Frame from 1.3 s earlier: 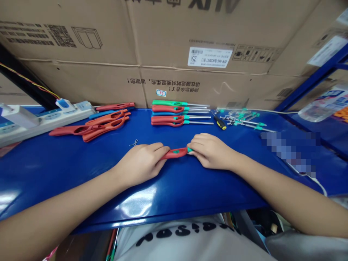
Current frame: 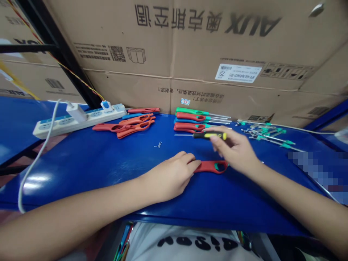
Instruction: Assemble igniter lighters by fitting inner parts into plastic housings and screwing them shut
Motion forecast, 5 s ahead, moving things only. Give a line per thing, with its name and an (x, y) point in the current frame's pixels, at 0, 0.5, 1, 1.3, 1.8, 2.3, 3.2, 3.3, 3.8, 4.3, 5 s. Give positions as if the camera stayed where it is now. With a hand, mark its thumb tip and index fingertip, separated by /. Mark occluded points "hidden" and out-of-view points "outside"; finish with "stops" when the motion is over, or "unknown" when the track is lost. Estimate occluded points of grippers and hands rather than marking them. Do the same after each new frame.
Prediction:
red lighter with green collar: (212, 167) (208, 168) (211, 165) (213, 164) (218, 164) (218, 164) (218, 164) (218, 164) (219, 163) (214, 164) (211, 165)
black and yellow screwdriver: (206, 136) (185, 139) (199, 138) (207, 136) (225, 129) (233, 131) (233, 133) (234, 133) (240, 138) (231, 135) (225, 137)
small screw: hidden (158, 144) (165, 140) (171, 137) (188, 135) (193, 145) (196, 149) (197, 151) (206, 163) stops
left hand: (192, 172)/(202, 166) (196, 174)/(204, 167) (200, 172)/(206, 162) (201, 169)/(207, 160) (192, 137)/(190, 139) (194, 149)/(195, 148) (195, 153)/(197, 153) (196, 155)/(198, 156) (204, 167)/(204, 169) (206, 175)/(206, 158) (199, 172)/(205, 162)
right hand: (212, 135)/(206, 131) (188, 138)/(184, 135) (204, 136)/(198, 133) (212, 131)/(207, 133) (238, 121)/(229, 125) (245, 117)/(237, 126) (240, 118)/(237, 127) (239, 118)/(234, 126) (235, 136)/(238, 115) (217, 145)/(228, 114) (212, 152)/(216, 118)

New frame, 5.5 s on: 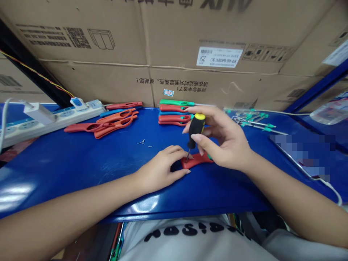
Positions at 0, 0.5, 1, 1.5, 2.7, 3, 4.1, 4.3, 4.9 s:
black and yellow screwdriver: (196, 130) (205, 134) (198, 131) (206, 133) (197, 134) (197, 135) (206, 144) (199, 137) (199, 141)
right hand: (192, 140)/(188, 112) (193, 136)/(191, 117) (202, 126)/(188, 108) (194, 137)/(190, 120) (203, 130)/(187, 118) (202, 133)/(186, 120) (196, 146)/(189, 135) (199, 137)/(184, 123) (198, 139)/(188, 128)

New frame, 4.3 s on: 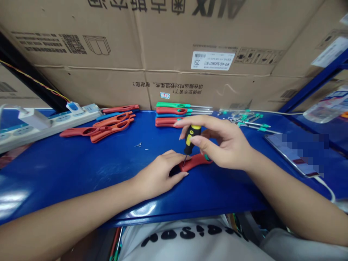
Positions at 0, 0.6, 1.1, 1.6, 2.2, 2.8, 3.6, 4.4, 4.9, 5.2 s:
red lighter with green collar: (198, 159) (198, 159) (197, 160) (198, 158) (193, 162) (195, 161) (175, 113) (174, 114) (178, 133) (178, 132)
black and yellow screwdriver: (192, 139) (192, 143) (191, 141) (192, 152) (191, 141) (225, 119) (233, 113) hidden hidden hidden
left hand: (187, 173)/(194, 161) (188, 173)/(194, 163) (188, 173)/(192, 164) (187, 172)/(190, 169) (188, 173)/(189, 170) (177, 172)/(188, 160) (164, 116)/(167, 116) (166, 117)/(171, 115) (171, 128)/(171, 119) (175, 139)/(176, 132)
right hand: (193, 139)/(178, 126) (191, 141)/(182, 131) (194, 140)/(176, 129) (179, 161)/(181, 146) (190, 140)/(178, 129) (219, 115)/(225, 110) (230, 115)/(232, 109) (213, 126)/(213, 126) (209, 126)/(207, 125) (208, 128)/(205, 126)

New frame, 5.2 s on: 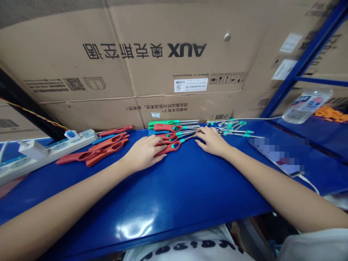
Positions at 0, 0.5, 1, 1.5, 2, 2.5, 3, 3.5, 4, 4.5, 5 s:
red lighter with green collar: (169, 147) (167, 142) (166, 140) (165, 139) (164, 137) (166, 141) (167, 143) (167, 149) (165, 143) (165, 140) (166, 140)
left hand: (166, 154)/(167, 147) (160, 146)/(163, 144) (158, 145)/(161, 143) (159, 148)/(160, 147) (160, 149)/(161, 145) (157, 150)/(158, 150) (157, 151)/(155, 155) (156, 154)/(153, 153) (156, 149)/(154, 144) (158, 143)/(154, 139) (156, 141)/(155, 138)

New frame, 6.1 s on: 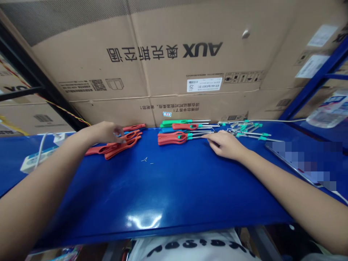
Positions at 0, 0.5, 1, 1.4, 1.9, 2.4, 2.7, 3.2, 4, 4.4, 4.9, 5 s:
red plastic housing half: (98, 150) (100, 149) (171, 148) (201, 160) (188, 161) (195, 154) (193, 172) (194, 168) (184, 162) stops
red plastic housing half: hidden (98, 151) (166, 151) (198, 164) (186, 165) (175, 159) (188, 154) (182, 151) stops
metal igniter tube with wires: hidden hidden hidden hidden hidden hidden hidden (250, 130) (221, 124) (205, 150) (204, 159) (204, 159)
left hand: (124, 139)/(120, 136) (121, 140)/(115, 143) (172, 156)/(171, 147) (203, 169)/(200, 163) (183, 167)/(183, 155) (180, 161)/(179, 149) (181, 158)/(181, 150) (185, 173)/(187, 166) (179, 158)/(179, 152) (181, 155)/(182, 161) (180, 158)/(182, 156) (181, 159)/(183, 158)
right hand: (210, 142)/(201, 139) (209, 142)/(200, 139) (199, 160)/(191, 146) (208, 167)/(205, 165) (203, 168)/(207, 164) (208, 152)/(215, 156) (200, 164)/(217, 162) (252, 133)/(249, 131) (224, 128)/(225, 126) (206, 153)/(206, 152) (209, 159)/(207, 160) (209, 160)/(207, 161)

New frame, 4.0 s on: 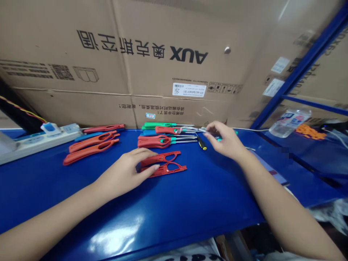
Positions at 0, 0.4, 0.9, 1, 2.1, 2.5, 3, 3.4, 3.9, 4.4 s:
metal igniter tube with wires: (203, 130) (187, 156) (186, 166) (186, 166) (187, 169) (186, 169) (186, 168) (186, 168) (183, 169) (181, 169)
left hand: (159, 165)/(160, 158) (161, 162)/(162, 168) (160, 165)/(162, 162) (161, 167)/(164, 165) (160, 168)/(164, 168) (161, 165)/(163, 164) stops
right hand: (206, 134)/(207, 133) (188, 160)/(188, 158) (190, 166)/(189, 167) (191, 166)/(189, 167) (190, 168)/(191, 172) (190, 169)/(192, 173) (191, 169)/(193, 172) (190, 169)/(191, 171) (181, 171)/(180, 167) (176, 175)/(177, 172)

